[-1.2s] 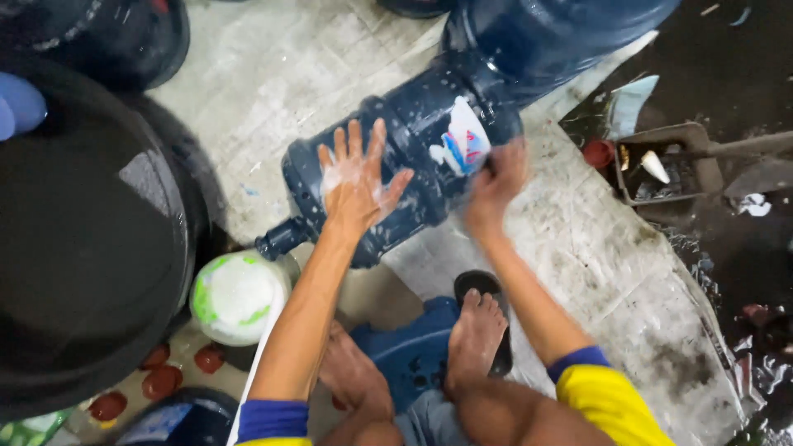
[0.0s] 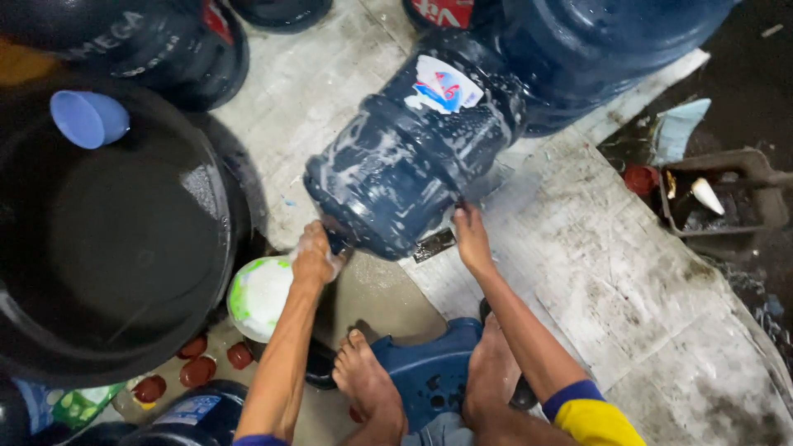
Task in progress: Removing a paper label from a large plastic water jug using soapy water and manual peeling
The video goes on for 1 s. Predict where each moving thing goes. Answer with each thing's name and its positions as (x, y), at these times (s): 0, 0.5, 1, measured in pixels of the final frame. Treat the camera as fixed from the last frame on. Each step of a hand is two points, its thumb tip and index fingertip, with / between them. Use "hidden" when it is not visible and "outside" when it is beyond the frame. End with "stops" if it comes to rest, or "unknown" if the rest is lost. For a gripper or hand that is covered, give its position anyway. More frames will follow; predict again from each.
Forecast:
large blue water jug with torn label: (413, 149) (375, 157) (344, 170)
left hand: (345, 259)/(322, 228) (370, 270)/(381, 281) (302, 260)/(314, 229)
right hand: (457, 206)/(466, 202) (403, 302)/(414, 238) (420, 250)/(437, 200)

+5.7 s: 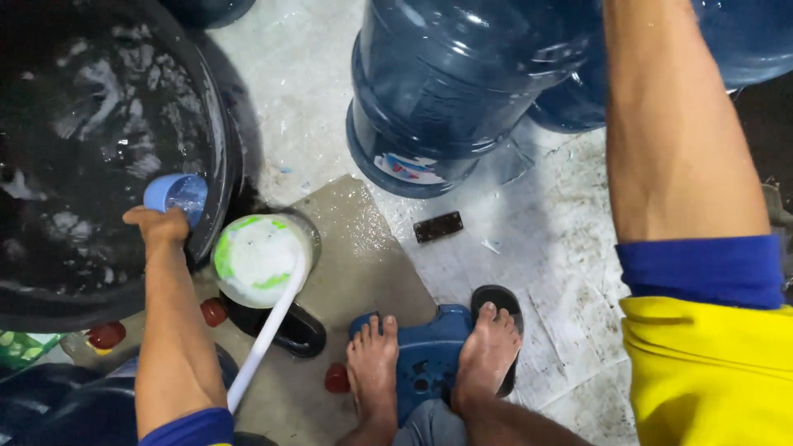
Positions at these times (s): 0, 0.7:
small blue plastic scoop cup: (176, 198) (147, 185)
left hand: (169, 212)/(145, 211) (168, 209)/(162, 203)

